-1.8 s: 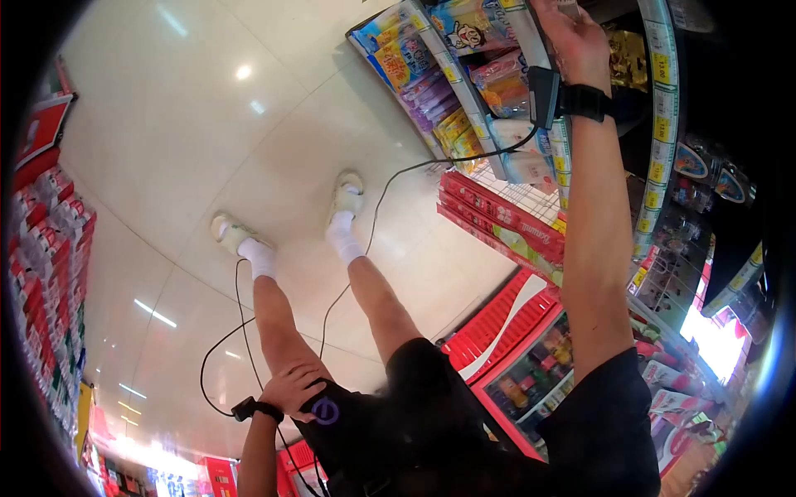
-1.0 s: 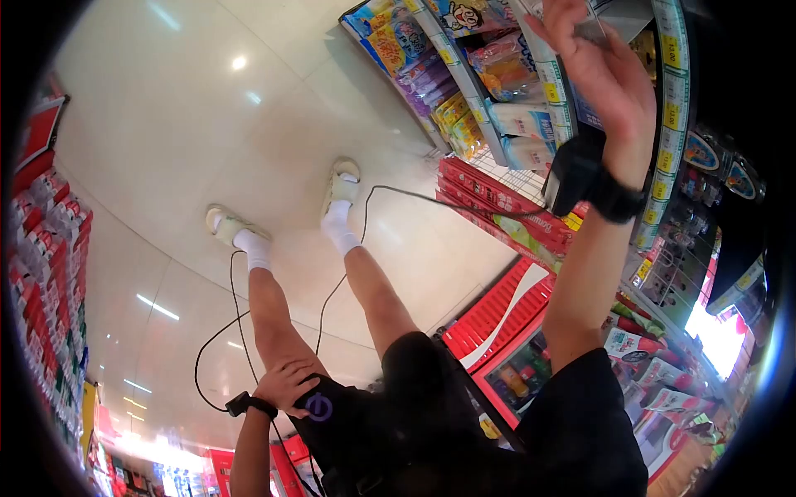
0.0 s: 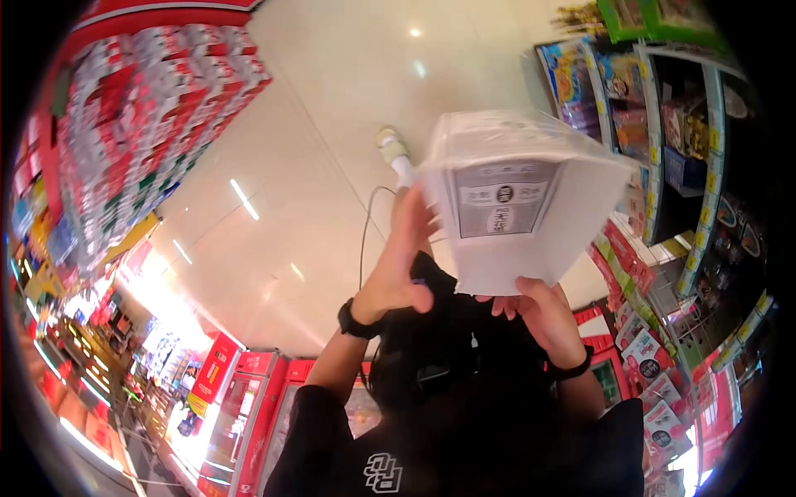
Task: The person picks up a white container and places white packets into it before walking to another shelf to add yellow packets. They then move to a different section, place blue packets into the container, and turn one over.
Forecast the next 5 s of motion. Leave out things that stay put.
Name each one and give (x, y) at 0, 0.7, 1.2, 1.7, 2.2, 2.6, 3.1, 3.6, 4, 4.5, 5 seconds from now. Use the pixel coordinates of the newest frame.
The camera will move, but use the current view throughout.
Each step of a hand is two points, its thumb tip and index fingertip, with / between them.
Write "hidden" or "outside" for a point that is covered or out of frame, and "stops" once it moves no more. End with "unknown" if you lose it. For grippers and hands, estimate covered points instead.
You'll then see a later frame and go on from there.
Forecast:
white display box of fig packets: (516, 199) (659, 409) outside (158, 496) hidden hidden hidden hidden hidden hidden hidden
silver-white fig packet: (504, 199) (604, 433) hidden hidden hidden hidden hidden hidden hidden hidden hidden
left hand: (425, 295)/(421, 182) outside/(441, 411) outside/(223, 482) outside/(105, 356) unknown

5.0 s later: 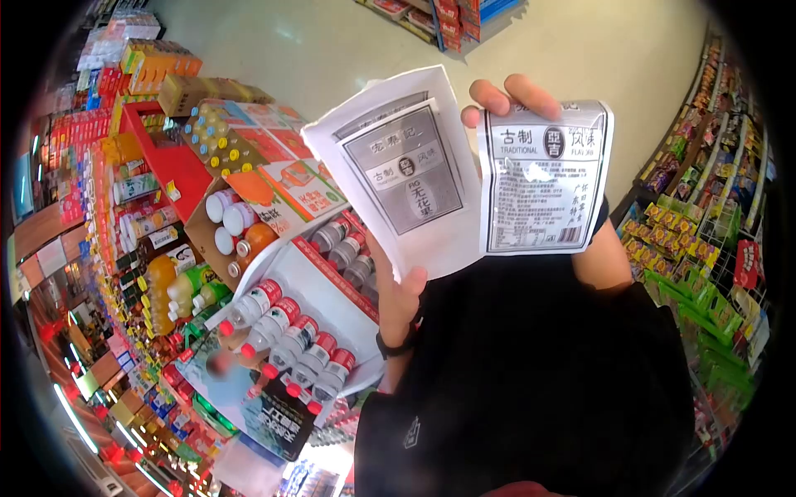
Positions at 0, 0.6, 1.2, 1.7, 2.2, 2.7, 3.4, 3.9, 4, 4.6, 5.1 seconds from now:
white display box of fig packets: (400, 174) (358, 176) (316, 91) (335, 14) outside (198, 31) (206, 38) (204, 38) (203, 38) (198, 53) (193, 56)
silver-white fig packet: (544, 179) (446, 206) outside outside outside outside outside outside outside (180, 0) (174, 8)
left hand: (421, 268)/(372, 224) (361, 265)/(326, 216) (317, 158)/(308, 150) (314, 47)/(303, 57) (289, 18)/(262, 39) (179, 54)/(187, 69) (181, 69)/(193, 79) (176, 69)/(191, 77) (176, 69)/(190, 77) (173, 87)/(190, 92) (167, 90)/(185, 95)
right hand: (573, 116)/(561, 121) (428, 166)/(446, 160) outside outside outside outside outside outside outside outside outside

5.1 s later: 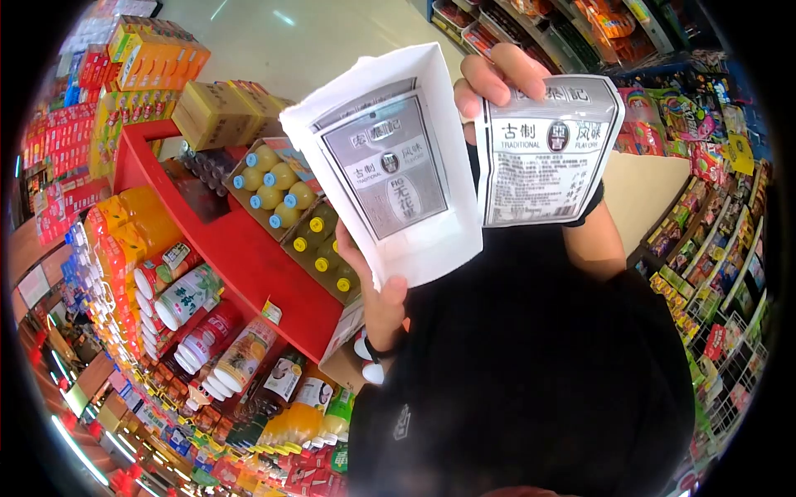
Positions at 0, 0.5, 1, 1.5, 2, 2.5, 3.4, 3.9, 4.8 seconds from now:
white display box of fig packets: (388, 164) (370, 171) (367, 144) (378, 150) (378, 166) (382, 169) (390, 166) (394, 164) (387, 167)
silver-white fig packet: (547, 152) (501, 144) (508, 100) (534, 110) (539, 135) (543, 133) (553, 125) (551, 129) (548, 136)
left hand: (394, 277)/(351, 226) (376, 275)/(330, 224) (374, 252)/(331, 203) (385, 264)/(349, 223) (387, 284)/(361, 241) (399, 284)/(361, 245) unknown
right hand: (584, 94)/(537, 101) (521, 63)/(482, 82) (510, 26)/(492, 45) (563, 45)/(511, 50) (569, 68)/(514, 73) (577, 69)/(520, 71) (574, 59)/(530, 64) unknown

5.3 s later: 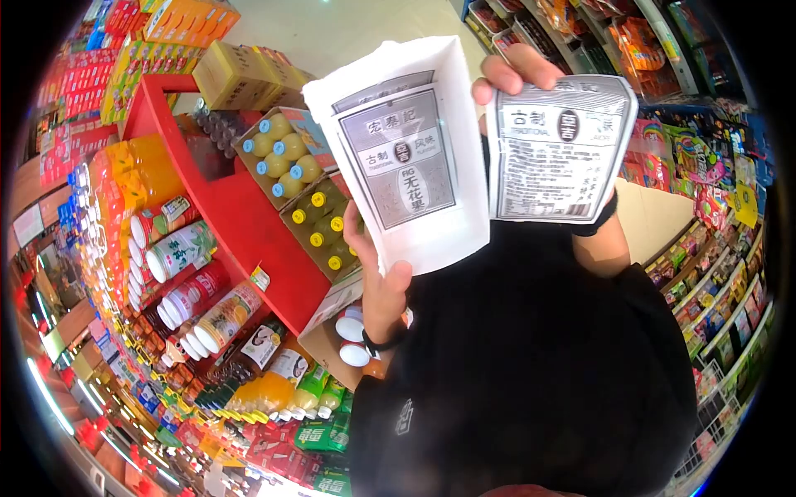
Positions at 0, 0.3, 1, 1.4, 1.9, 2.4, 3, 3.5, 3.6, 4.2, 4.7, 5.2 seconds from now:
white display box of fig packets: (404, 154) (415, 146) (454, 106) (423, 57) (363, 145) (394, 323) (478, 446) (471, 440) (472, 445) (457, 451) (476, 460) hidden
silver-white fig packet: (560, 150) (581, 168) (476, 103) (430, 38) (388, 138) (412, 304) (482, 425) (476, 421) (476, 426) hidden hidden hidden
left hand: (405, 263)/(362, 211) (407, 258)/(361, 202) (449, 184)/(387, 144) (447, 130)/(374, 121) (443, 180)/(396, 220) (459, 322)/(429, 341) (515, 411)/(497, 416) (500, 415)/(500, 410) (496, 415)/(493, 418) (470, 424)/(470, 410) (562, 419)/(559, 412) (590, 346)/(591, 337)
right hand: (592, 96)/(554, 92) (617, 123)/(592, 107) (503, 70)/(486, 39) (446, 21)/outside (378, 101)/(341, 102) (492, 288)/(408, 273) (513, 415)/(475, 424) (495, 415)/(466, 426) (491, 416)/(460, 428) (460, 430)/(438, 437) (530, 436)/(519, 443) (548, 436)/(543, 438)

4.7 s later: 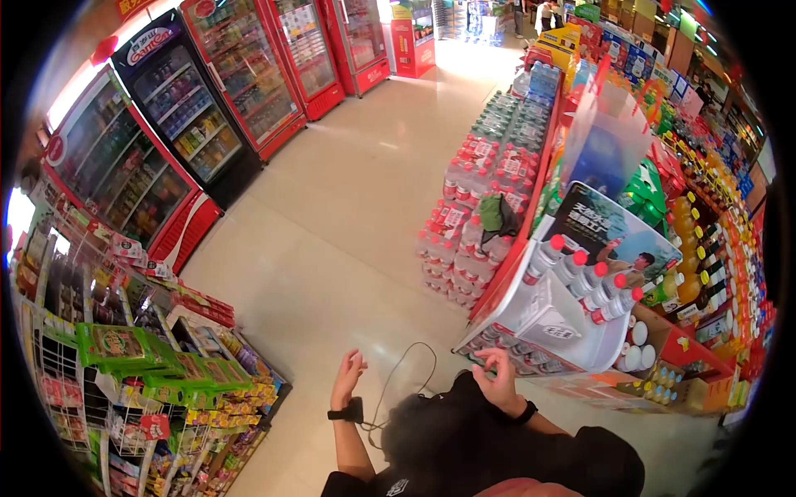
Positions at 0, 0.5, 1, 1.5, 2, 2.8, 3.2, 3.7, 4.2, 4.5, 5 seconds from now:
white display box of gold packets: hidden hidden hidden hidden hidden hidden (200, 366) (207, 353) (211, 332) (207, 326) (215, 309)
gold snack packet: hidden hidden hidden hidden hidden hidden hidden (216, 342) (217, 311) (210, 294) (209, 261)
left hand: (359, 355)/(358, 350) (347, 410)/(348, 413) (293, 392)/(302, 399) (253, 338)/(259, 343) (227, 337)/(230, 339) unknown
right hand: (475, 370)/(484, 354) (378, 336)/(380, 327) (306, 269)/(307, 261) (267, 270)/(265, 263) (204, 294)/(205, 293) unknown

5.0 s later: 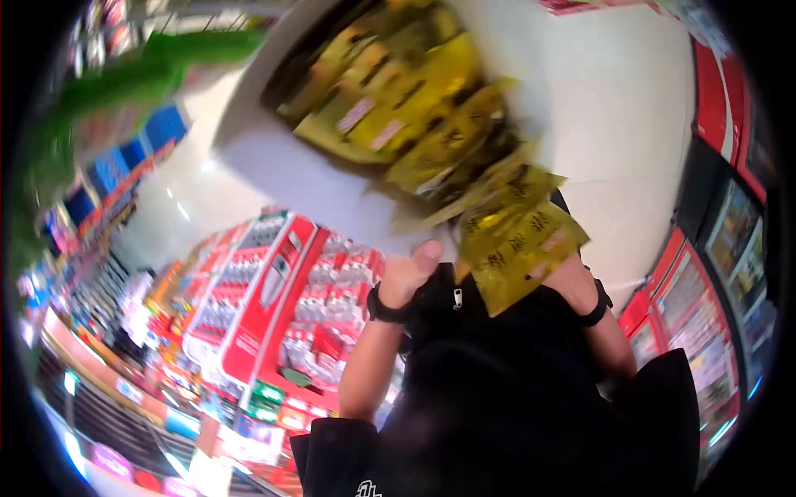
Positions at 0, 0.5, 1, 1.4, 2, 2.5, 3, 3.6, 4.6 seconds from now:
white display box of gold packets: (392, 124) (294, 356) (261, 413) (220, 391) (173, 347) (162, 351) (149, 337) (124, 319) (154, 345)
gold snack packet: (525, 255) (419, 409) (308, 465) (222, 435) (186, 357) (153, 380) (137, 355) (108, 328) (140, 352)
left hand: (428, 243)/(434, 204) (336, 408)/(336, 352) (299, 437)/(290, 405) (256, 417)/(246, 391) (194, 376)/(190, 348) (175, 367)/(170, 347) (157, 350)/(151, 333) (129, 335)/(128, 316) (156, 352)/(159, 340)
right hand: (503, 246)/(499, 203) (419, 418)/(392, 417) (290, 466)/(281, 463) (196, 428)/(190, 419) (143, 385)/(133, 372) (135, 368)/(123, 362) (125, 346)/(113, 336) (104, 321)/(99, 317) (133, 349)/(132, 349)

